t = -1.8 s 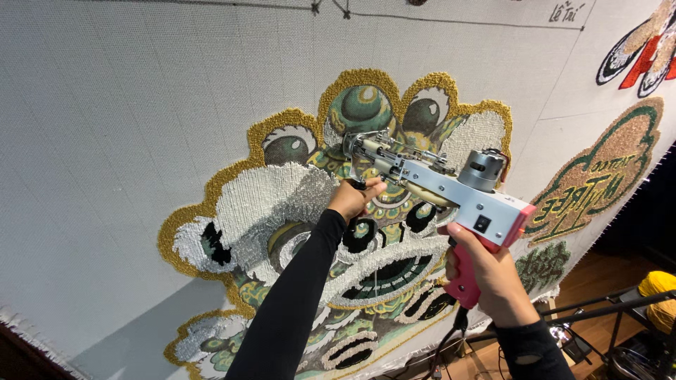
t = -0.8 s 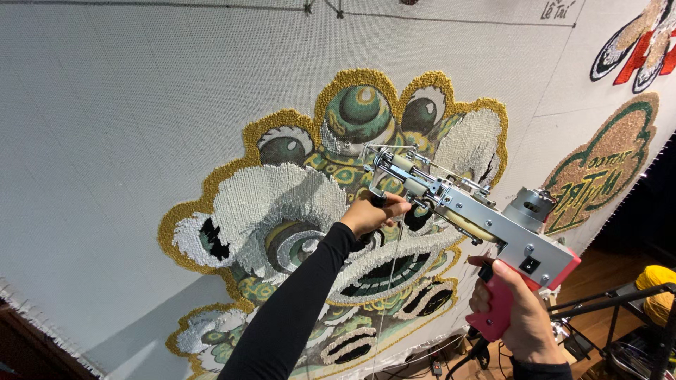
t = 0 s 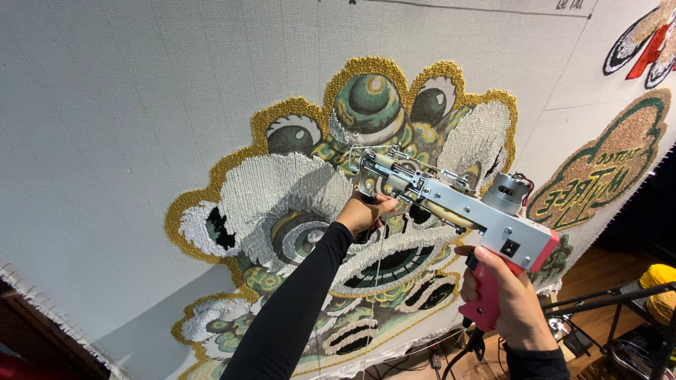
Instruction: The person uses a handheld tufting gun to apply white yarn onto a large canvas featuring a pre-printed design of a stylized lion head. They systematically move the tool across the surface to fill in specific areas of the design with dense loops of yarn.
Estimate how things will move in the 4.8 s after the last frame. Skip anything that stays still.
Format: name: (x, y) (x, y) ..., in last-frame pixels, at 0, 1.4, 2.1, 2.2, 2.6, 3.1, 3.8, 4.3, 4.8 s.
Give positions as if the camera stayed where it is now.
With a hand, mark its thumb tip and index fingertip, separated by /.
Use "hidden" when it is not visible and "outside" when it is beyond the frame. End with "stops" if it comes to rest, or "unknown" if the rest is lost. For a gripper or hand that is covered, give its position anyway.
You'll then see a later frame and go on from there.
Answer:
pink and silver tufting gun: (477, 212) (445, 192) (447, 192) (447, 192) (452, 194) (487, 206) (498, 218) (482, 212) (481, 209)
left hand: (395, 201)/(393, 206) (381, 180)/(383, 184) (375, 175)/(378, 178) (375, 174)/(379, 173) (374, 177)/(377, 174) (402, 198)/(402, 197) (405, 204)/(406, 207) (394, 206)/(396, 211) (391, 207)/(392, 212)
right hand: (480, 251)/(464, 255) (436, 229)/(439, 244) (435, 222)/(433, 228) (435, 222)/(435, 229) (441, 225)/(432, 229) (487, 245)/(469, 246) (500, 259)/(478, 257) (487, 249)/(467, 254) (483, 244)/(463, 250)

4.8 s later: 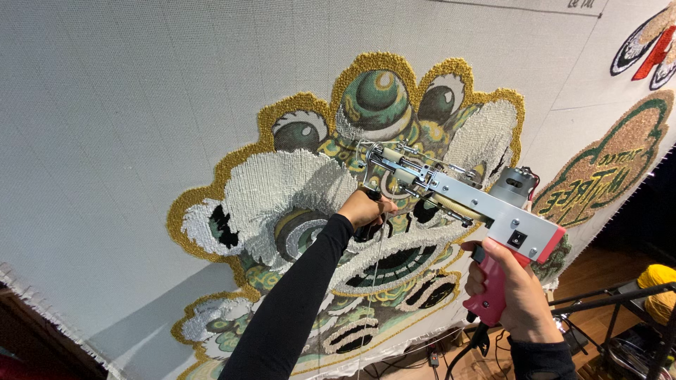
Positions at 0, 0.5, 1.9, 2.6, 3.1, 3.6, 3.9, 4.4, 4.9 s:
pink and silver tufting gun: (484, 207) (460, 196) (455, 198) (502, 220) (487, 215) (476, 208) (462, 199) (448, 192) (447, 192)
left hand: (393, 205)/(394, 210) (387, 186)/(385, 196) (380, 178)/(380, 177) (409, 200)/(404, 205) (400, 203)/(400, 207) (392, 202)/(391, 206) (387, 188)/(386, 197) (379, 183)/(380, 189) (372, 182)/(372, 185)
right hand: (488, 242)/(467, 248) (459, 231)/(453, 231) (444, 231)/(437, 237) (502, 260)/(480, 258) (488, 253)/(478, 259) (475, 242)/(464, 249) (455, 233)/(445, 237) (440, 225)/(431, 228) (441, 224)/(438, 230)

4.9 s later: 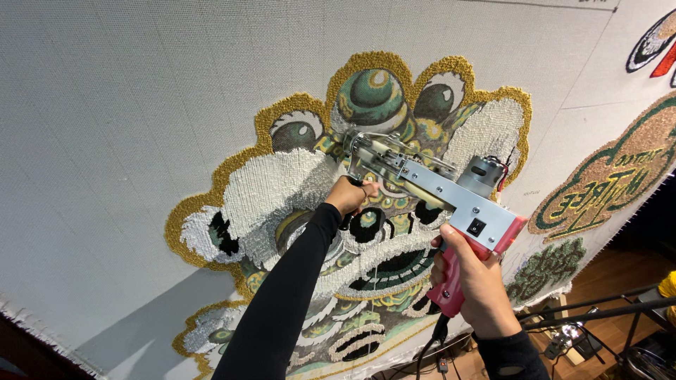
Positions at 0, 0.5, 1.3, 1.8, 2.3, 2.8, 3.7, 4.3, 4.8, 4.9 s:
pink and silver tufting gun: (453, 196) (453, 195) (503, 223) (501, 222) (493, 213) (472, 199) (452, 193) (465, 200) (514, 218) (515, 221)
left hand: (376, 185)/(376, 188) (375, 181)/(373, 187) (409, 201)/(409, 209) (408, 207)/(408, 211) (404, 203)/(403, 209) (394, 195)/(392, 199) (357, 187)/(350, 191) (379, 193)/(370, 197) (413, 208)/(415, 209) (414, 212)/(408, 218)
right hand: (446, 231)/(444, 235) (445, 230)/(444, 233) (503, 266)/(482, 263) (501, 265)/(487, 266) (493, 251)/(474, 255) (468, 237)/(457, 242) (447, 230)/(441, 232) (461, 237)/(457, 239) (517, 260)/(508, 260) (519, 265)/(497, 264)

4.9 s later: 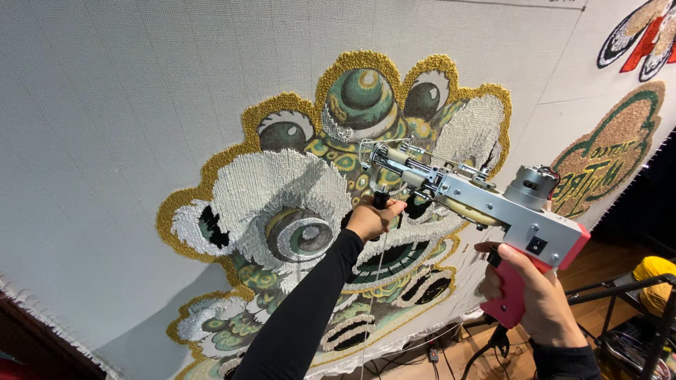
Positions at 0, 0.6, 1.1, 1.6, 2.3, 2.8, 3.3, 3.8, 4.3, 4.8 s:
pink and silver tufting gun: (500, 209) (487, 204) (480, 196) (442, 184) (440, 183) (480, 196) (500, 205) (487, 199) (457, 189) (441, 185)
left hand: (403, 205)/(398, 211) (393, 205)/(394, 212) (393, 199)/(390, 207) (365, 187)/(355, 198) (357, 177)/(350, 194) (392, 189)/(396, 187) (401, 200)/(402, 200) (393, 202)/(394, 207) (380, 191)/(378, 191) (361, 181)/(356, 194)
right hand: (503, 251)/(483, 250) (489, 242)/(474, 248) (480, 232)/(466, 239) (438, 219)/(434, 227) (436, 216)/(432, 221) (481, 233)/(465, 235) (503, 243)/(493, 252) (490, 237)/(471, 241) (456, 225)/(449, 227) (434, 219)/(428, 222)

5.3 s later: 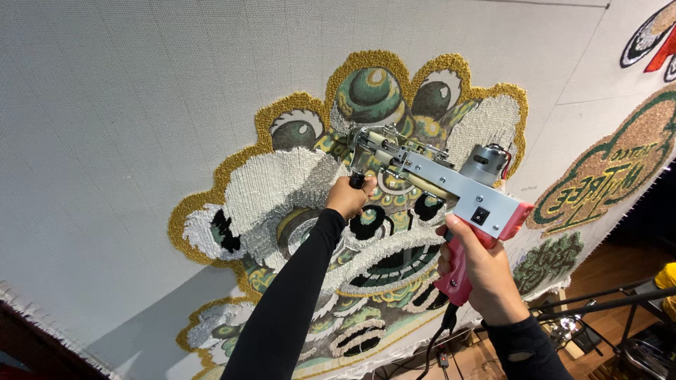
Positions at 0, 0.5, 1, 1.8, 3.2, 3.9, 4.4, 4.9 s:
pink and silver tufting gun: (458, 188) (485, 206) (513, 222) (499, 214) (452, 196) (472, 201) (522, 215) (507, 217)
left hand: (375, 179)/(368, 193) (402, 193)/(401, 186) (409, 210)/(409, 216) (397, 209)/(395, 216) (379, 184)/(375, 188) (398, 189)/(393, 183) (411, 205)/(409, 210) (403, 210)/(404, 213)
right hand: (452, 220)/(447, 226) (483, 242)/(466, 246) (516, 261)/(486, 265) (501, 251)/(475, 259) (445, 229)/(443, 231) (466, 240)/(452, 245) (525, 255)/(495, 258) (506, 253)/(483, 262)

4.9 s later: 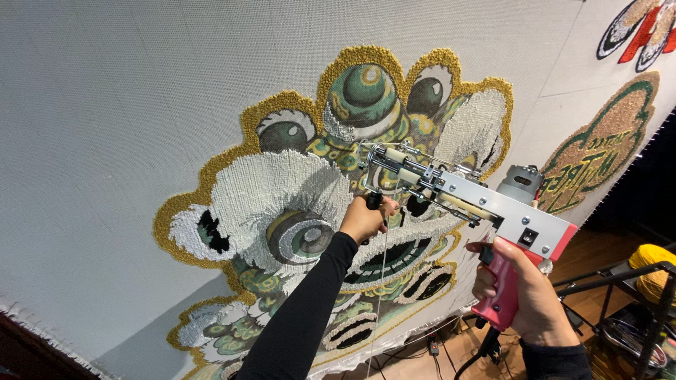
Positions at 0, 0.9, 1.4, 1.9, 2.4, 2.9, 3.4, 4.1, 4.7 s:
pink and silver tufting gun: (496, 206) (489, 197) (492, 201) (480, 190) (448, 179) (447, 179) (458, 181) (514, 206) (497, 198)
left hand: (394, 203)/(395, 205) (390, 203)/(386, 209) (394, 199)/(394, 199) (389, 192)/(389, 191) (369, 178)/(365, 186) (362, 173)/(355, 187) (369, 172)/(360, 188) (410, 200)/(408, 203) (399, 199)/(399, 202)
right hand: (497, 242)/(475, 251) (493, 233)/(467, 244) (496, 236)/(471, 246) (483, 226)/(462, 235) (447, 216)/(440, 220) (444, 213)/(439, 217) (454, 217)/(448, 217) (519, 243)/(503, 251) (502, 235)/(481, 243)

